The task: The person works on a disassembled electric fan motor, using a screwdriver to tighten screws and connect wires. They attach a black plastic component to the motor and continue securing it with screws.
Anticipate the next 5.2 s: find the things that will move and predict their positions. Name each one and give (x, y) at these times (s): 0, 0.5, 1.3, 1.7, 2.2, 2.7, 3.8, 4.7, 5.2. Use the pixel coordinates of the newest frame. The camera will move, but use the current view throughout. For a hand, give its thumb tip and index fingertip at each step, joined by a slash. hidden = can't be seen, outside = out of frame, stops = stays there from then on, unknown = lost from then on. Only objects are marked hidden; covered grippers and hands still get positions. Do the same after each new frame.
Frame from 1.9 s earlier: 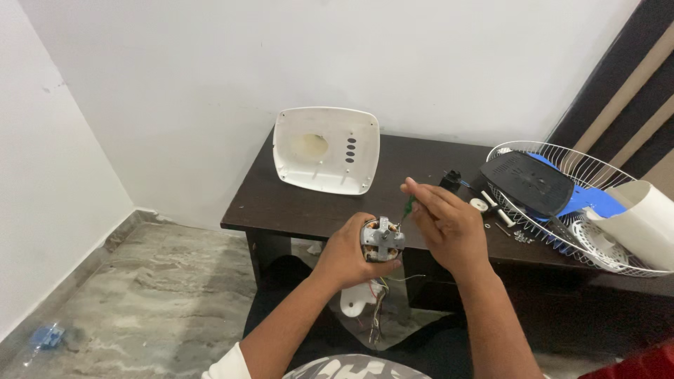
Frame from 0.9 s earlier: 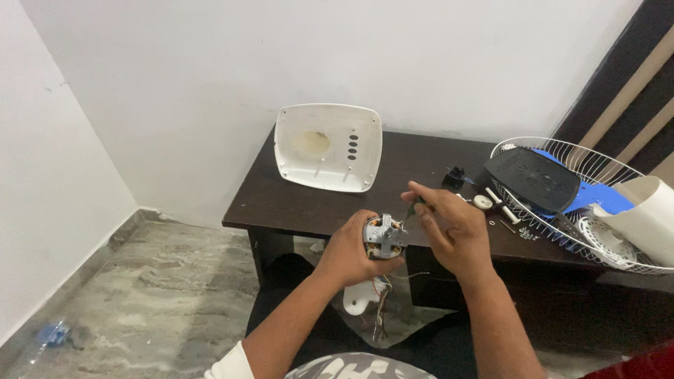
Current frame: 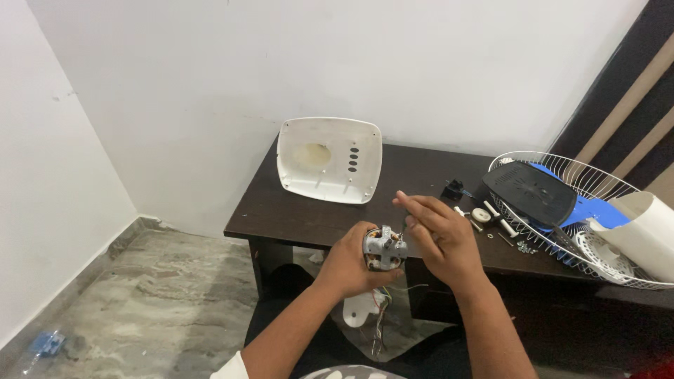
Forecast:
right hand: (407, 219)/(399, 198) (418, 229)/(405, 201) (408, 220)/(409, 206) (407, 224)/(411, 200) (412, 215)/(409, 198) (413, 231)/(405, 211) (407, 231)/(403, 211) (418, 229)/(415, 204) (414, 223)/(414, 199)

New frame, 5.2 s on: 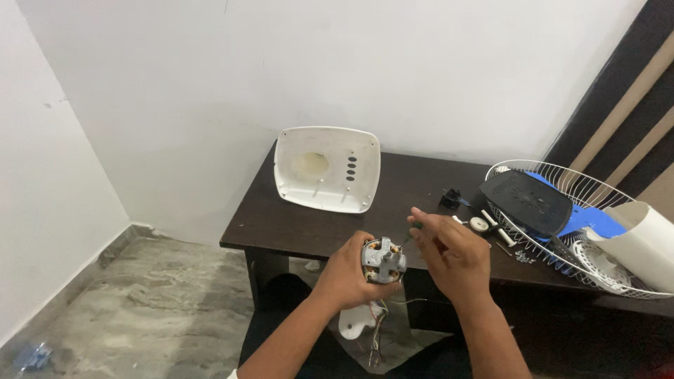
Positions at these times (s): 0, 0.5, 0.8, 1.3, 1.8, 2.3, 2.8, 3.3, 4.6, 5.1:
gray fan motor with wires and white bracket: (382, 261) (382, 262) (382, 261) (383, 262) (382, 262) (383, 263) (381, 260) (384, 258) (378, 309) (371, 318)
green-handled screwdriver: (412, 231) (413, 232) (411, 232) (410, 235) (411, 230) (407, 233) (406, 232) (407, 226) (415, 230) (433, 243)
left hand: (397, 291)/(374, 248) (397, 290)/(374, 247) (396, 288)/(375, 246) (399, 290)/(374, 246) (397, 291)/(373, 246) (396, 289)/(374, 250) (398, 287)/(375, 245) (398, 288)/(376, 247) (390, 315)/(380, 291) (384, 316)/(367, 297)
right hand: (413, 234)/(413, 210) (412, 231)/(417, 214) (420, 238)/(416, 213) (412, 234)/(412, 213) (411, 231)/(412, 210) (408, 234)/(410, 218) (405, 230)/(409, 215) (402, 235)/(396, 226) (424, 227)/(421, 205) (410, 322)/(404, 310)

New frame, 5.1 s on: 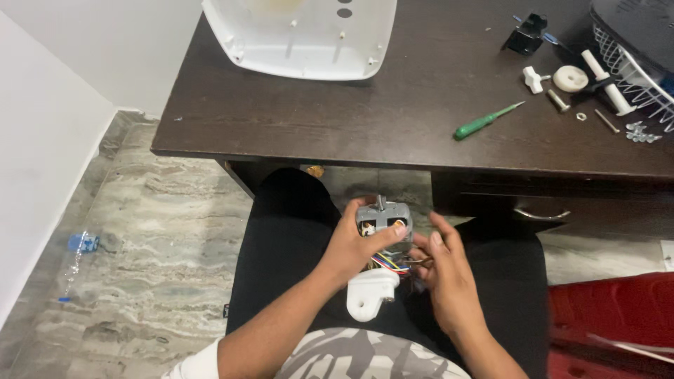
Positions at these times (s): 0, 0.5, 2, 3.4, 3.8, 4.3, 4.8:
left hand: (400, 231)/(382, 204) (382, 232)/(376, 206) (403, 231)/(400, 202) (395, 274)/(394, 228) (394, 280)/(396, 227) (394, 279)/(386, 221) (391, 281)/(389, 220)
right hand: (437, 236)/(430, 217) (419, 233)/(415, 226) (460, 226)/(453, 201) (403, 262)/(406, 245) (390, 269)/(390, 251) (390, 269)/(386, 253) (384, 269)/(382, 250)

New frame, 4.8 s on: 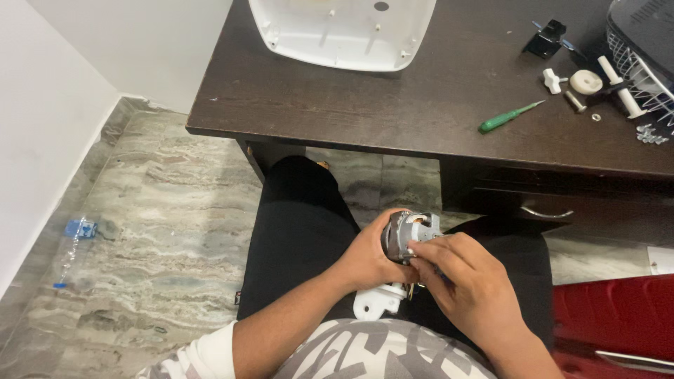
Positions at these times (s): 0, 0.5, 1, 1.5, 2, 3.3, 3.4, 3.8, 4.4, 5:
left hand: (420, 279)/(414, 215) (419, 272)/(411, 211) (415, 267)/(411, 210) (415, 268)/(408, 211) (416, 269)/(407, 209) (414, 268)/(408, 210) (415, 266)/(408, 208) (416, 265)/(409, 209) (412, 268)/(408, 211) (416, 273)/(408, 212)
right hand: (418, 267)/(417, 248) (409, 263)/(422, 249) (410, 259)/(416, 245) (407, 257)/(417, 244) (405, 258)/(415, 242) (409, 261)/(415, 245) (411, 262)/(415, 246) (412, 260)/(417, 246) (409, 261)/(415, 247) (405, 257)/(417, 247)

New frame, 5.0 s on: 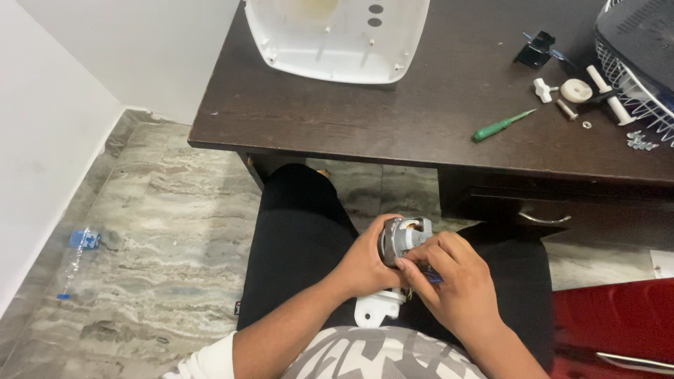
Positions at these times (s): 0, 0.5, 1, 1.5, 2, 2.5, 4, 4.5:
right hand: (401, 266)/(413, 257) (406, 271)/(413, 257) (409, 272)/(412, 259) (407, 269)/(416, 262) (409, 272)/(416, 259) (410, 276)/(414, 261) (411, 276)/(415, 263) (407, 272)/(416, 263)

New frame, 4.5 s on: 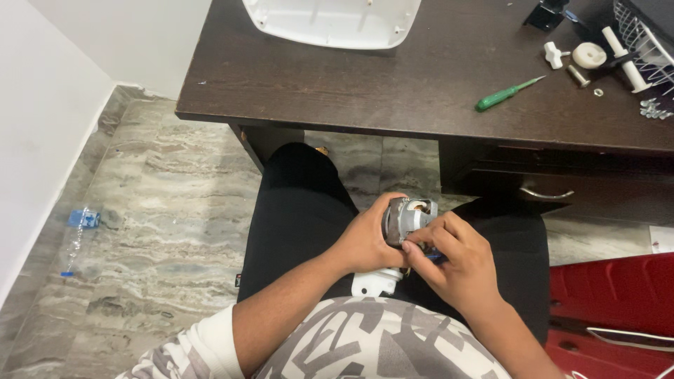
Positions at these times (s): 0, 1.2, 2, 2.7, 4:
gray fan motor with wires and white bracket: (408, 223) (428, 89) (430, 64) (441, 51) (438, 65)
green-handled screwdriver: (507, 94) (507, 94) (507, 94) (507, 94) (605, 19)
left hand: (412, 261)/(407, 199) (493, 128)/(410, 39) (437, 109)/outside (457, 98)/outside (474, 101)/(418, 15)
right hand: (404, 247)/(413, 238) (430, 191)/(536, 96) (463, 73)/outside (537, 97)/(541, 45) (560, 46)/outside

